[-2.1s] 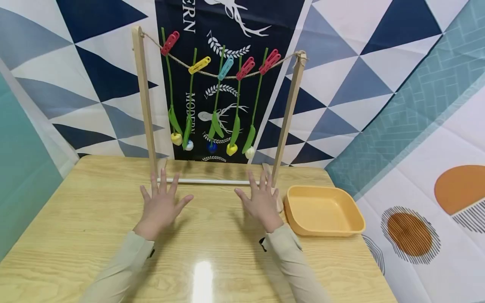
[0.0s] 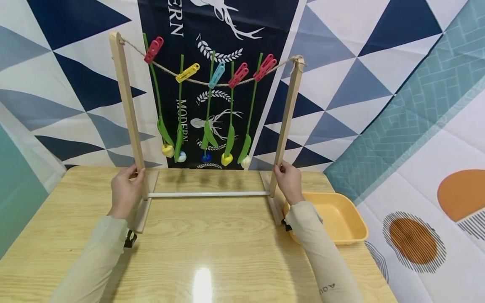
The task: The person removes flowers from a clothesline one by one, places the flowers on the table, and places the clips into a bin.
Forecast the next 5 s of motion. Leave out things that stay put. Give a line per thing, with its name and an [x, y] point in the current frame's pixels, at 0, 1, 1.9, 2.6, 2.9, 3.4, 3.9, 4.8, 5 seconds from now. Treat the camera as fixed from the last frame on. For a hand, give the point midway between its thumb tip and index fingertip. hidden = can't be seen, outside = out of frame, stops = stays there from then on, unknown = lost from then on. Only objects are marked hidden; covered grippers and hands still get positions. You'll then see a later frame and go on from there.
yellow tulip: [160, 114] [160, 114] [160, 114] [160, 114] [155, 123] [155, 126] stops
left hand: [149, 167] [149, 173] [161, 125] [167, 97] stops
right hand: [283, 164] [288, 165] [236, 131] [181, 59] [171, 41] [163, 48] [159, 53] [160, 49] [164, 41]

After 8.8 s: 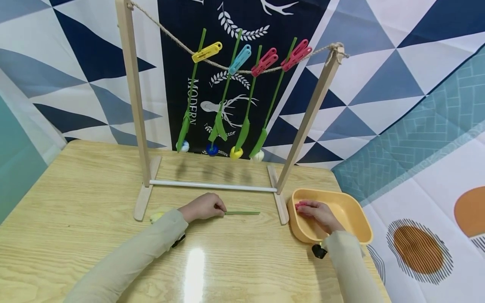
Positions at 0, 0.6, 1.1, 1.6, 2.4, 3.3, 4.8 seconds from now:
yellow tulip: [224, 213] [227, 213] [227, 215] [205, 235] stops
left hand: [233, 214] [233, 216] [232, 216] [227, 209] [202, 132] [201, 91] [203, 101]
right hand: [306, 206] [305, 211] [307, 208] [312, 182] [268, 125] [228, 47] [213, 51]

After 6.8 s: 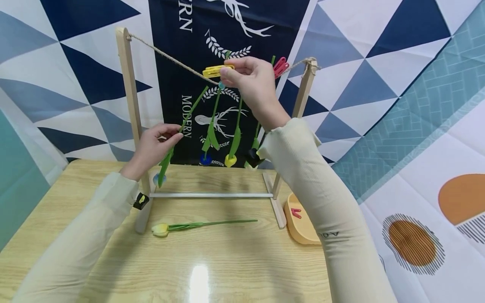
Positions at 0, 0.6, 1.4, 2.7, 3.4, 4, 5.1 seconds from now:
light blue tulip: [176, 139] [180, 155] [193, 170] [211, 195] [215, 206] stops
yellow clothespin: [217, 72] [242, 106] [271, 145] [299, 199] [296, 210] [297, 215] [299, 223]
left hand: [190, 132] [197, 150] [211, 170] [223, 198] [224, 209] [224, 211] [224, 213]
right hand: [230, 68] [256, 101] [282, 144] [310, 200] [304, 212] [306, 220] [306, 211]

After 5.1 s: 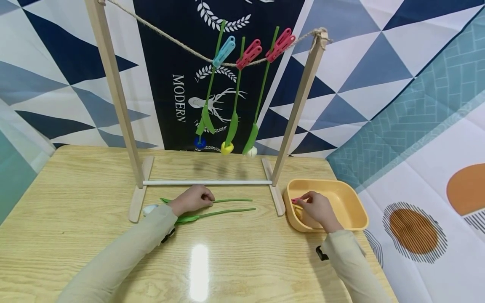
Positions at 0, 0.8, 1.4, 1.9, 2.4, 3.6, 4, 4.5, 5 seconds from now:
light blue tulip: [212, 201] [194, 212] stops
dark blue tulip: [207, 101] [207, 101] [207, 101] [207, 101] [207, 106] [203, 109] [197, 114] [190, 128] [186, 152]
light blue clothespin: [224, 51] [224, 51] [224, 51] [224, 51] [223, 53] [221, 63] [223, 60] [229, 49] [249, 88]
left hand: [221, 203] [208, 173] [203, 114] [216, 97] [222, 89] [219, 94] [212, 103] [208, 120] [208, 146]
right hand: [307, 201] [286, 167] [262, 108] [241, 59] [241, 49] [234, 51] [240, 48] [249, 40] [269, 81]

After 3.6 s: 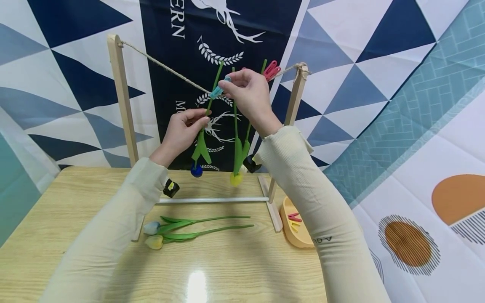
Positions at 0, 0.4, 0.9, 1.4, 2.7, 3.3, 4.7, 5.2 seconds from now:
dark blue tulip: [203, 129] [197, 133] [191, 145] [187, 168] [200, 200] [195, 209] stops
light blue clothespin: [219, 89] [221, 87] [226, 79] [243, 111] [294, 189] [303, 207] [303, 214] [303, 214]
left hand: [217, 115] [211, 123] [207, 138] [207, 162] [223, 200] [226, 209] stops
right hand: [230, 81] [235, 79] [242, 73] [260, 105] [306, 185] [315, 202] [314, 212] [314, 211]

